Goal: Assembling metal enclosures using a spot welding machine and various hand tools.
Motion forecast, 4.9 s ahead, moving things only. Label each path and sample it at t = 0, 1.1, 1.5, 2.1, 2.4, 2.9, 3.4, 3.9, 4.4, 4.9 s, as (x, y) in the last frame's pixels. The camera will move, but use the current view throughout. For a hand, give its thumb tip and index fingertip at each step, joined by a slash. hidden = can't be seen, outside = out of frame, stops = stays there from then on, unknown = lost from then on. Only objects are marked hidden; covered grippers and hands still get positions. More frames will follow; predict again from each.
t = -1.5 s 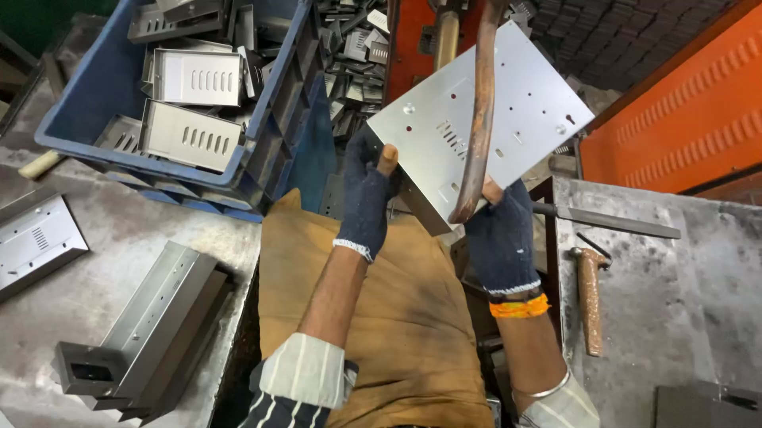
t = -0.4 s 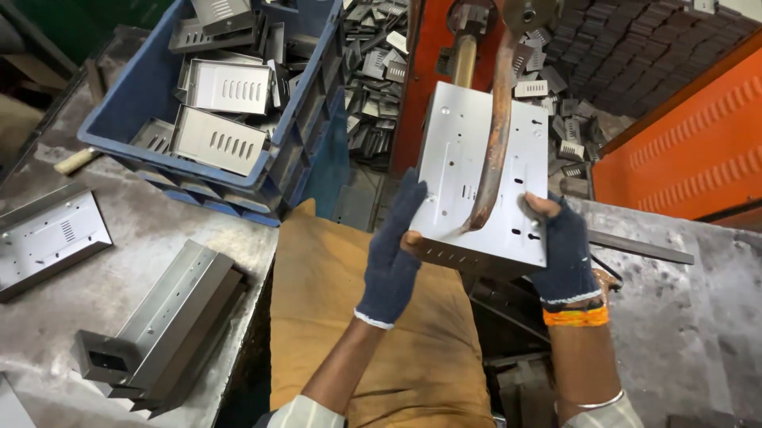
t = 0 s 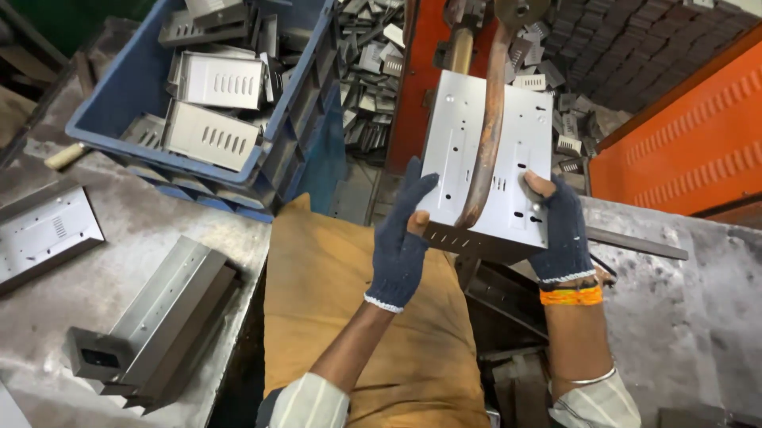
grey sheet-metal enclosure with vented end: (488, 164) (501, 159) (496, 159) (509, 154) (514, 152) (512, 156) (516, 152) (510, 156) (479, 149) (466, 149)
left hand: (426, 211)/(432, 180) (428, 212)/(444, 180) (424, 209)/(442, 182) (432, 212)/(450, 184) (438, 219)/(455, 192) (434, 226)/(443, 203) (476, 245)/(457, 194) (452, 240)/(440, 181) (409, 229)/(401, 182) (391, 221)/(387, 194)
right hand: (532, 178)/(518, 170) (546, 178)/(528, 163) (542, 176)/(526, 165) (553, 176)/(535, 164) (552, 180)/(542, 156) (552, 183)/(539, 161) (565, 171)/(549, 149) (555, 178)/(541, 153) (519, 175)/(515, 146) (518, 176)/(512, 148)

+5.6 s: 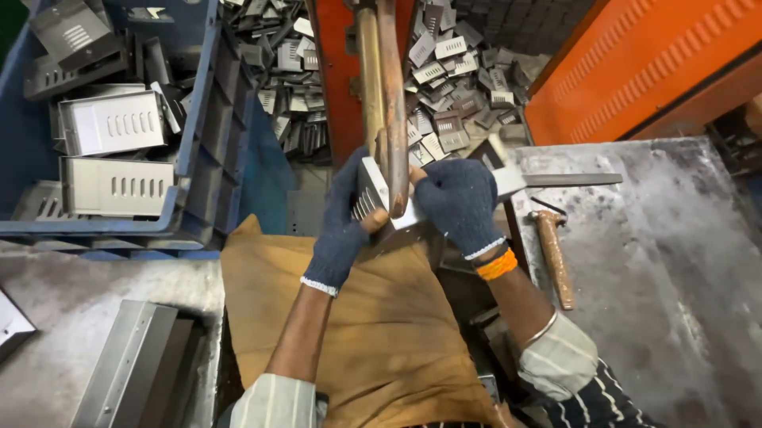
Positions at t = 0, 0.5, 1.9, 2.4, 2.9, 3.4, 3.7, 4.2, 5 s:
grey sheet-metal enclosure with vented end: (435, 184) (436, 171) (300, 276) (298, 167) (299, 156) (304, 158) (313, 160) (358, 250) (674, 241)
left hand: (387, 212)/(361, 153) (385, 227)/(367, 155) (374, 212)/(350, 238) (374, 185)/(359, 178) (375, 183)/(362, 178) (379, 179)/(366, 175) (382, 169)/(369, 164) (383, 222)/(359, 228) (547, 326)/(559, 315)
right hand: (411, 168)/(426, 192) (411, 183)/(431, 200) (448, 228)/(448, 195) (394, 220)/(406, 171) (398, 221)/(411, 169) (411, 209)/(416, 152) (409, 191)/(412, 151) (422, 221)/(419, 187) (597, 251)/(624, 246)

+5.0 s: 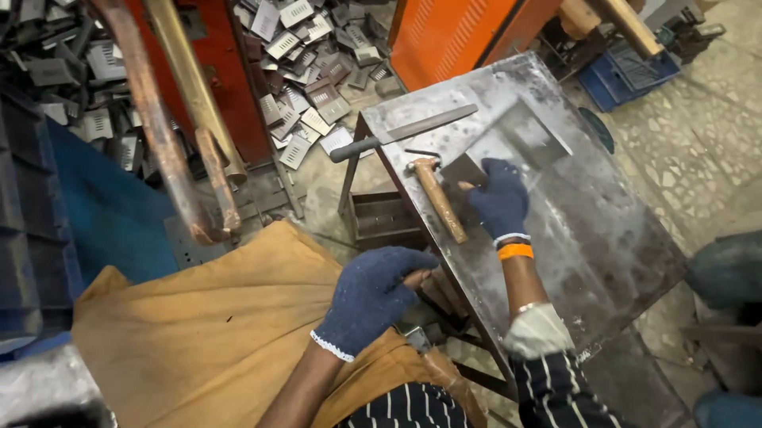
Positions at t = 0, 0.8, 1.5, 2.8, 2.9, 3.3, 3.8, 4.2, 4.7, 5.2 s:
grey sheet-metal enclosure with vented end: (506, 155) (499, 171) stops
grey sheet-metal enclosure body: outside outside outside (218, 145) (284, 102) (330, 148) (295, 174) (304, 172) (264, 124) (250, 106)
small louvered metal end panel: outside outside outside outside outside (130, 309) (246, 257) (242, 256) (186, 205) (171, 179)
left hand: (422, 279)/(430, 264) outside/(43, 416) outside outside outside (27, 331)/(65, 273) (151, 254)/(202, 239) (153, 234)/(207, 215) (193, 248)/(126, 196) (174, 208)/(125, 166)
right hand: (466, 181)/(487, 167) (197, 355)/(168, 348) outside (150, 386)/(176, 317) (233, 285)/(252, 228) (310, 188)/(311, 154) (263, 251)/(278, 205) (265, 247)/(277, 206) (245, 199)/(245, 175) (225, 168)/(223, 149)

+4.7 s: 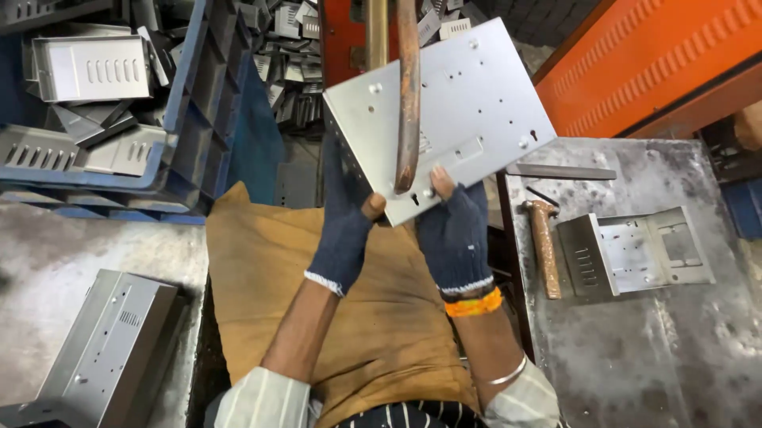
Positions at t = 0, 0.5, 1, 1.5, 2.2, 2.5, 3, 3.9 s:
grey sheet-metal enclosure body: (441, 121) (431, 97) (446, 98) (445, 155) (455, 109) (451, 105) (449, 109) (393, 108)
small louvered metal end panel: (351, 160) (347, 132) (350, 131) (414, 236) (421, 213) (423, 208) hidden hidden
left hand: (387, 201)/(333, 134) (380, 162)/(339, 110) (385, 175)/(336, 123) (362, 196)/(377, 157) (369, 185)/(382, 168) (370, 187)/(379, 167) (395, 216)/(381, 158) (335, 217)/(313, 164)
right hand: (435, 180)/(437, 159) (431, 147)/(430, 130) (438, 162)/(444, 138) (493, 171)/(473, 151) (484, 143)/(488, 108) (486, 137)/(481, 101) (491, 119)/(475, 97) (438, 130)/(427, 102)

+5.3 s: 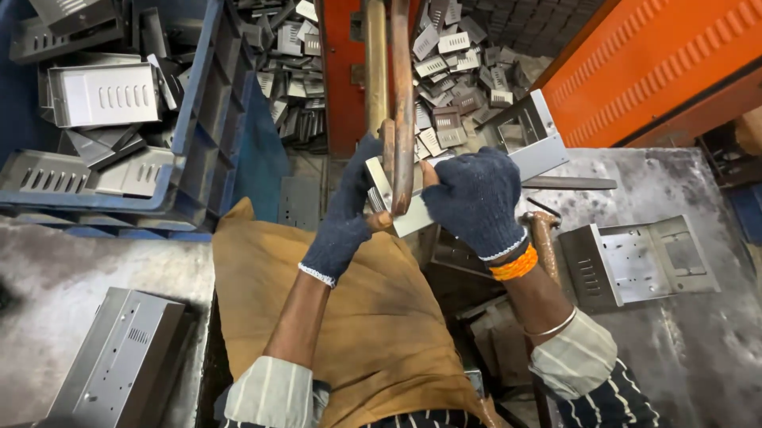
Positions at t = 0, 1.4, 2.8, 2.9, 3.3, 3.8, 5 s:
grey sheet-metal enclosure body: (470, 169) (318, 220) (323, 163) (328, 197) (523, 305) (658, 264) (653, 267)
grey sheet-metal enclosure body: (119, 359) (119, 359) (119, 359) (119, 359) hidden hidden outside
small louvered metal end panel: (381, 190) (415, 227) (421, 191) (424, 207) (524, 241) (601, 267) (614, 269)
left hand: (394, 216)/(373, 144) (367, 196)/(335, 222) (379, 174)/(353, 173) (377, 188)/(356, 193) (589, 348)/(595, 323) (579, 323)/(566, 317) (145, 379)/(108, 385)
right hand: (423, 167)/(450, 192) (441, 230)/(440, 186) (434, 187)/(429, 149) (445, 194)/(431, 170) (656, 265)/(621, 282) (673, 298)/(670, 313) (136, 409)/(72, 368)

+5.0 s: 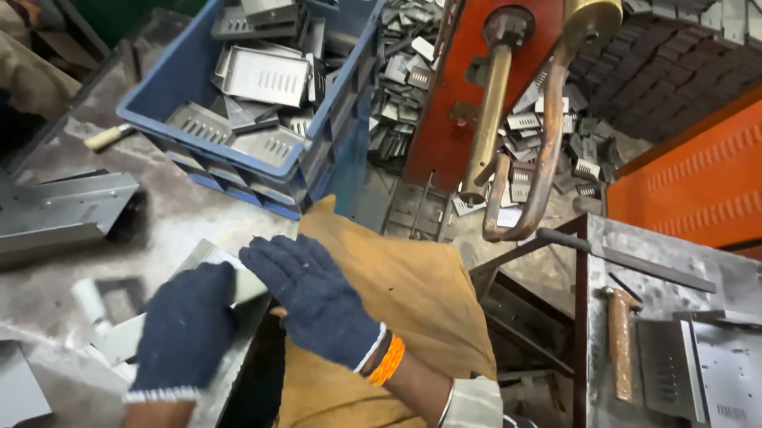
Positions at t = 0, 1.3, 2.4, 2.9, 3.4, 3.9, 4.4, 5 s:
grey sheet-metal enclosure body: (179, 309) (409, 206) (560, 209) (558, 214) (576, 182) (581, 160) (592, 157) (572, 192)
small louvered metal end panel: (264, 77) (225, 57) (444, 246) (458, 232) (473, 198) (482, 169) (485, 170) (508, 254)
left hand: (256, 299)/(230, 293) (214, 55)/(176, 37) (426, 222)/(450, 246) (448, 203)/(471, 215) (504, 229)/(461, 171) (507, 198)/(470, 151) (512, 200)/(473, 152) (476, 201)/(483, 173)
right hand: (269, 312)/(247, 258) (417, 279)/(434, 261) (536, 260)/(534, 240) (530, 263)/(535, 240) (553, 231)/(554, 210) (553, 203)/(549, 186) (555, 207)/(554, 190) (590, 230)/(575, 209)

